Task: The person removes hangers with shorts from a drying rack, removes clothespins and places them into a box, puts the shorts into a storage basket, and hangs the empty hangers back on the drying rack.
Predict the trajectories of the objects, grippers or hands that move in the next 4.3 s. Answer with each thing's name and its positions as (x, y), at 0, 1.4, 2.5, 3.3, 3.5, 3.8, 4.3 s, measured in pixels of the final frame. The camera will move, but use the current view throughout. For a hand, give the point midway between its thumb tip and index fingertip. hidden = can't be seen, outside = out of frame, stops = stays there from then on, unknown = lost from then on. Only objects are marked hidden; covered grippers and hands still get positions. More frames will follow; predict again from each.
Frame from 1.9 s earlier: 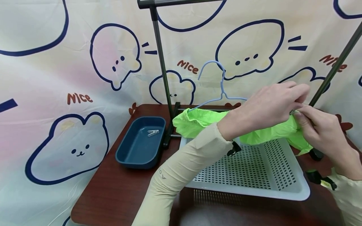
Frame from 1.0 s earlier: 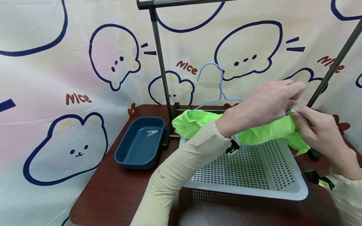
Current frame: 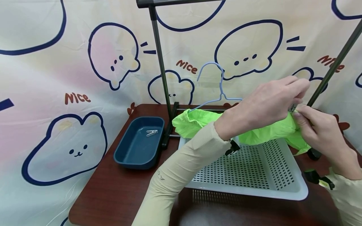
gray-white clothespin: (293, 107) (288, 95) (251, 97) (227, 100) (223, 101) (212, 102) (196, 99)
neon green shorts: (248, 134) (250, 130) (247, 126) stops
light blue wire hanger: (222, 100) (222, 98) (223, 76) (224, 94) (224, 96) (225, 99) (225, 99)
left hand: (294, 101) (281, 98) (241, 101) (215, 105) (211, 105) (200, 106) (184, 104)

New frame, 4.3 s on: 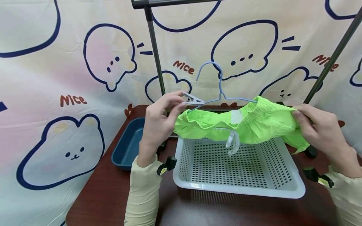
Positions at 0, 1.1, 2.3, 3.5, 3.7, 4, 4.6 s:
gray-white clothespin: (193, 100) (168, 98) (153, 99) (151, 103) (151, 102) (149, 101) (148, 105)
left hand: (182, 104) (157, 100) (142, 99) (142, 103) (143, 103) (141, 101) (141, 105)

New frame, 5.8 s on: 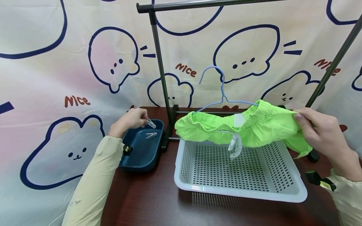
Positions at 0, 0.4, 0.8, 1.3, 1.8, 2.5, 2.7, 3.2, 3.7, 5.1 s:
gray-white clothespin: (150, 123) (154, 128) (154, 131) (150, 137) (145, 140) (145, 143) stops
left hand: (144, 122) (146, 127) (146, 129) (143, 135) (139, 137) (142, 135) (144, 133) (145, 123) (146, 118) (167, 117)

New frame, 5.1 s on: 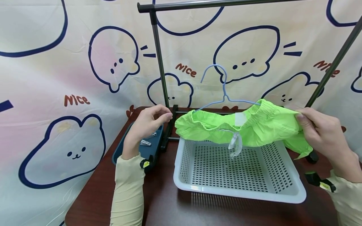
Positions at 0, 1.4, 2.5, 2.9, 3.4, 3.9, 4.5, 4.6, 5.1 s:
neon green shorts: (245, 128) (245, 128) (242, 131) (241, 133) (237, 135) (235, 137) (232, 139) stops
light blue wire hanger: (226, 100) (225, 102) (221, 107) (217, 113) (214, 117) (211, 120) (209, 123) (208, 123) (205, 121)
left hand: (167, 116) (179, 120) (181, 124) (184, 126) (185, 127) (187, 128) (190, 129) (190, 129) (186, 127)
right hand: (291, 114) (290, 114) (286, 117) (282, 122) (279, 128) (277, 130) (272, 132) (272, 133) (275, 133)

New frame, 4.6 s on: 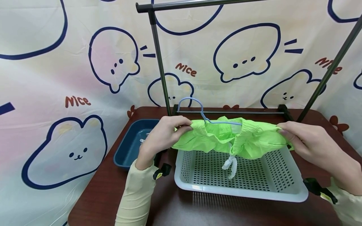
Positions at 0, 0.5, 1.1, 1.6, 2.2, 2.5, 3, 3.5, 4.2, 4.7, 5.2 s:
neon green shorts: (232, 138) (232, 137) (233, 135) (234, 132) (235, 131) (235, 132) (234, 136) (233, 139) (235, 145) (235, 145) (237, 147)
light blue wire hanger: (208, 122) (205, 120) (202, 117) (197, 114) (194, 112) (195, 112) (200, 115) (206, 117) (214, 122) (216, 123) (221, 126)
left hand: (189, 129) (186, 127) (183, 125) (179, 123) (176, 121) (177, 121) (180, 122) (185, 124) (190, 126) (192, 127) (196, 129)
right hand: (272, 132) (276, 132) (284, 126) (294, 122) (302, 122) (304, 123) (297, 136) (285, 141) (290, 131) (285, 127) (279, 140)

